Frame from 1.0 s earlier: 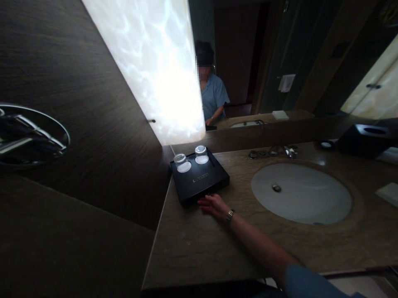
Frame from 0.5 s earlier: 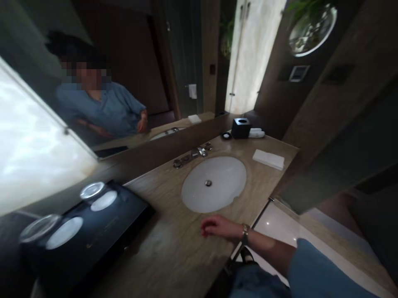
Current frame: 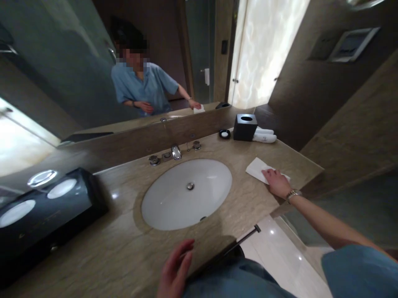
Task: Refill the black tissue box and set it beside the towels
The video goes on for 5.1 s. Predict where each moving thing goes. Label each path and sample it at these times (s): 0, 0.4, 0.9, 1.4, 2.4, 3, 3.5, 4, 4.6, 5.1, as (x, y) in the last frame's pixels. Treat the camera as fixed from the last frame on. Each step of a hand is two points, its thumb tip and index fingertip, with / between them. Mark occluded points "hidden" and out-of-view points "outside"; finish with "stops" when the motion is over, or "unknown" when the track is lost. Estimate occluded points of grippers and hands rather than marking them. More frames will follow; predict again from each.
black tissue box: (245, 127) (245, 127) (245, 127) (245, 127) (266, 173) (239, 134) (240, 126) (241, 125) (241, 124) (244, 123)
stack of white tissues: (265, 173) (255, 191) (248, 193) (265, 159) (250, 152) hidden hidden hidden hidden hidden
right hand: (270, 181)/(263, 171) (260, 192)/(250, 185) (250, 200)/(241, 189) (261, 171)/(249, 169) unknown

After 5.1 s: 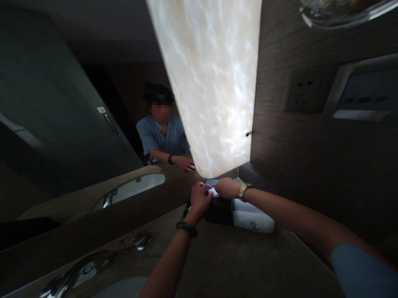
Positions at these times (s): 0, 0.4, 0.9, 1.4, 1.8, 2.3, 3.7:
single white tissue: (213, 192) (211, 192) (214, 190) (212, 178) (203, 220) outside hidden
left hand: (211, 192)/(211, 188) (211, 194)/(213, 191) (208, 186)/(208, 183) (204, 195)/(189, 183) (182, 211)/(184, 202) unknown
right hand: (220, 192)/(220, 193) (215, 193)/(216, 194) (214, 183)/(218, 187) (210, 152)/(213, 149) (224, 181)/(222, 155) (241, 283)/(239, 253) (221, 192)/(216, 195)

